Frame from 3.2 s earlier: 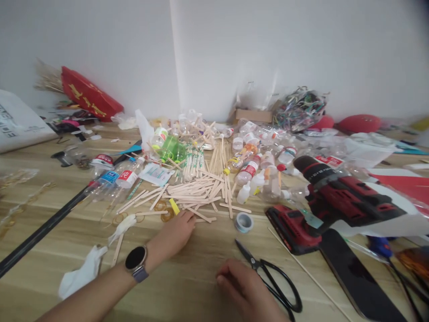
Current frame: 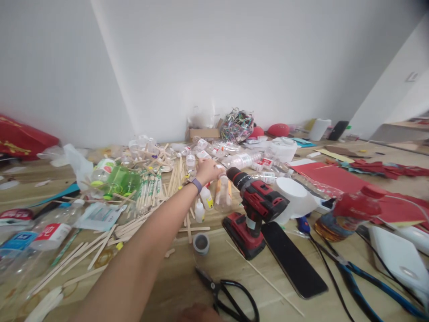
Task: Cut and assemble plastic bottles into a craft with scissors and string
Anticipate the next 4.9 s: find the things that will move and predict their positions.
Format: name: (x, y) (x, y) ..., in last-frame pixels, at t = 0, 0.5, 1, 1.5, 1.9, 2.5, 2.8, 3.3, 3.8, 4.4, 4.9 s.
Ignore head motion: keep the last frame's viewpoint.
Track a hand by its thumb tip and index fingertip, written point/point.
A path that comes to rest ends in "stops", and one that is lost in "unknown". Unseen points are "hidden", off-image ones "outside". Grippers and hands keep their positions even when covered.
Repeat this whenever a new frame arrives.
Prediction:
clear plastic bottle with red and white label: (241, 161) (209, 173) (168, 189) (164, 267) (161, 281) outside outside outside outside outside outside
white bottle cap: hidden hidden (121, 203) (121, 225) (134, 218) (201, 283) (201, 295) outside (223, 253) (223, 258) (223, 258)
black scissors: (227, 294) (227, 294) (227, 294) (227, 294) (227, 294) (227, 294) (227, 294) (227, 294) (227, 294) (214, 312) outside

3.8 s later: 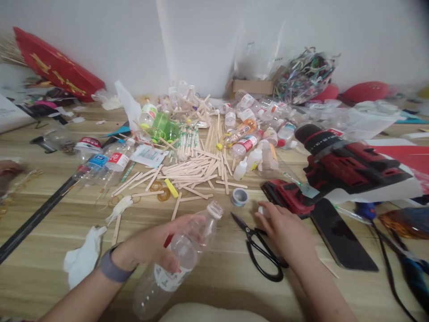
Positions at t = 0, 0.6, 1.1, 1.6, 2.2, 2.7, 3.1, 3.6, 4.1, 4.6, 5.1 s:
clear plastic bottle with red and white label: (174, 264) (175, 261) (169, 263) (165, 271) (170, 276) (170, 274) (170, 274) (170, 274) (165, 276) (162, 276) (160, 276)
white bottle cap: (261, 210) (261, 214) (261, 214) (261, 214) (261, 214) (257, 213) (195, 225) (168, 211) (122, 203) (104, 206) (108, 216)
black scissors: (258, 246) (255, 248) (234, 250) (237, 257) (237, 240) stops
left hand: (180, 276)/(207, 223) (189, 227)/(208, 219) (188, 221)/(206, 215) (187, 229)/(200, 228) (203, 234)/(203, 223) (195, 215)/(197, 214) (186, 225)/(193, 214) (162, 208)/(167, 203) (118, 208)/(121, 204) (110, 207)/(114, 207) (112, 216)/(114, 217)
right hand: (258, 211)/(258, 205) (265, 257)/(251, 232) (234, 265)/(226, 232) (233, 250)/(238, 227) (262, 225)/(265, 217) (252, 217)/(256, 212) (194, 231)/(193, 219) (172, 261)/(176, 224) (163, 296)/(162, 254) stops

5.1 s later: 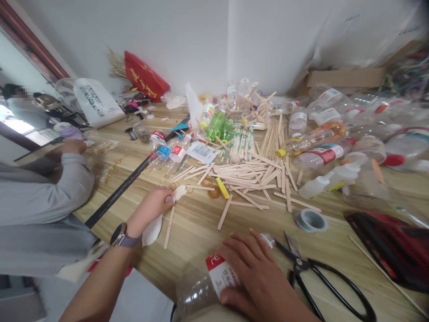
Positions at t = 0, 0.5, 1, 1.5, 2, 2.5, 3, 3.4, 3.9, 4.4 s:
clear plastic bottle with red and white label: (217, 275) (218, 278) (218, 280) (218, 280) (218, 277) (216, 276) (215, 276) (216, 277) (215, 284) (207, 286)
white bottle cap: (169, 199) (185, 206) (210, 217) (245, 247) (200, 195) (183, 189) (183, 191) (183, 192) (239, 228) (333, 275)
left hand: (171, 199)/(172, 201) (175, 201)/(174, 204) (207, 210)/(215, 210) (243, 240)/(237, 238) (199, 199)/(197, 201) (182, 189)/(184, 191) (181, 186)/(180, 192) (185, 196)/(180, 201) (237, 225)/(233, 221) (249, 269)/(246, 238)
right hand: (217, 293)/(217, 253) (219, 294)/(218, 253) (229, 272)/(227, 249) (249, 243)/(245, 241) (254, 246)/(250, 256) (250, 250)/(248, 264) (247, 253)/(246, 265) (248, 252)/(247, 266) (257, 245)/(257, 224) (345, 269)/(324, 261)

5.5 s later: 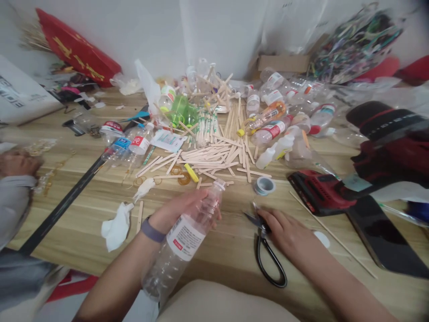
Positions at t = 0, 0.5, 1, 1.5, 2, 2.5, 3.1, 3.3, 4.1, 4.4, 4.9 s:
clear plastic bottle with red and white label: (184, 241) (183, 234) (183, 241) (185, 244) (183, 243) (182, 248) (186, 250) (186, 251) (184, 252) (185, 254) (186, 255)
black scissors: (265, 241) (276, 218) (245, 227) (239, 230) (259, 229) (257, 234) (234, 236) (232, 237) (239, 240) (228, 234) (224, 236)
left hand: (208, 192)/(217, 204) (203, 182)/(215, 196) (207, 197)/(217, 197) (217, 208)/(219, 200) (212, 205)/(220, 203) (213, 207)/(220, 213) (216, 207)/(222, 207) (217, 208)/(224, 206) (214, 205)/(223, 210) (215, 206)/(226, 211) (216, 206)/(227, 212)
right hand: (274, 226)/(257, 213) (257, 203)/(250, 186) (234, 206)/(225, 191) (230, 211)/(222, 196) (235, 215)/(227, 197) (236, 216)/(227, 197) (238, 219)/(228, 192) (239, 220)/(229, 191) (237, 217)/(230, 195) (239, 217)/(230, 190) (242, 217)/(230, 188)

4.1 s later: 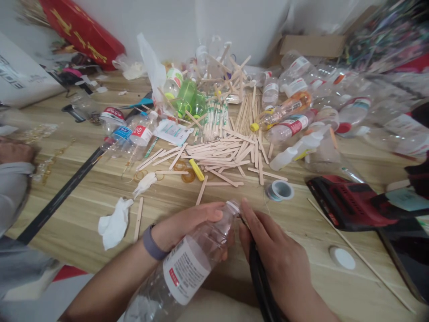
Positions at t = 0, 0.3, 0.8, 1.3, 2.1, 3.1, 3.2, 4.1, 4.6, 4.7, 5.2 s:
clear plastic bottle with red and white label: (187, 267) (187, 269) (188, 272) (185, 275) (179, 280) (179, 280) (179, 277) (179, 276) (180, 277) (181, 283) (179, 275)
black scissors: (259, 270) (250, 270) (246, 272) (249, 273) (248, 278) (295, 273) (289, 272) (249, 264) (247, 266) (260, 261) (259, 269)
left hand: (224, 215)/(234, 219) (226, 215)/(236, 220) (227, 216)/(238, 221) (228, 219)/(237, 220) (229, 229)/(233, 225) (237, 248)/(233, 231) (232, 236)/(229, 217) (228, 230)/(225, 219) (230, 235)/(224, 228) (233, 243)/(229, 229) (227, 227)/(227, 225)
right hand: (249, 227)/(242, 201) (254, 231)/(245, 199) (257, 231)/(246, 197) (250, 230)/(243, 199) (253, 236)/(237, 207) (262, 224)/(256, 195) unknown

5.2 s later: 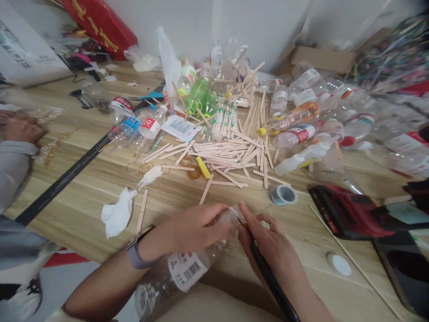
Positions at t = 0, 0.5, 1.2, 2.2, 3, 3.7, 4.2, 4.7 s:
clear plastic bottle with red and white label: (186, 267) (185, 266) (185, 271) (184, 273) (185, 276) (185, 277) (177, 279) (182, 271)
black scissors: (265, 267) (265, 269) (266, 266) (252, 257) (259, 257) (249, 263) (270, 271) (264, 274)
left hand: (235, 224)/(233, 222) (241, 237)/(227, 229) (240, 246)/(231, 228) (237, 240)/(231, 227) (236, 243)/(228, 229) (237, 239)/(229, 228) (240, 246)/(236, 241) (226, 223)/(230, 232)
right hand: (242, 227)/(236, 201) (244, 228)/(237, 203) (253, 234)/(238, 216) (247, 233)/(235, 213) (247, 228)/(236, 217) (250, 238)/(232, 209) (250, 231)/(238, 213) (244, 236)/(235, 207)

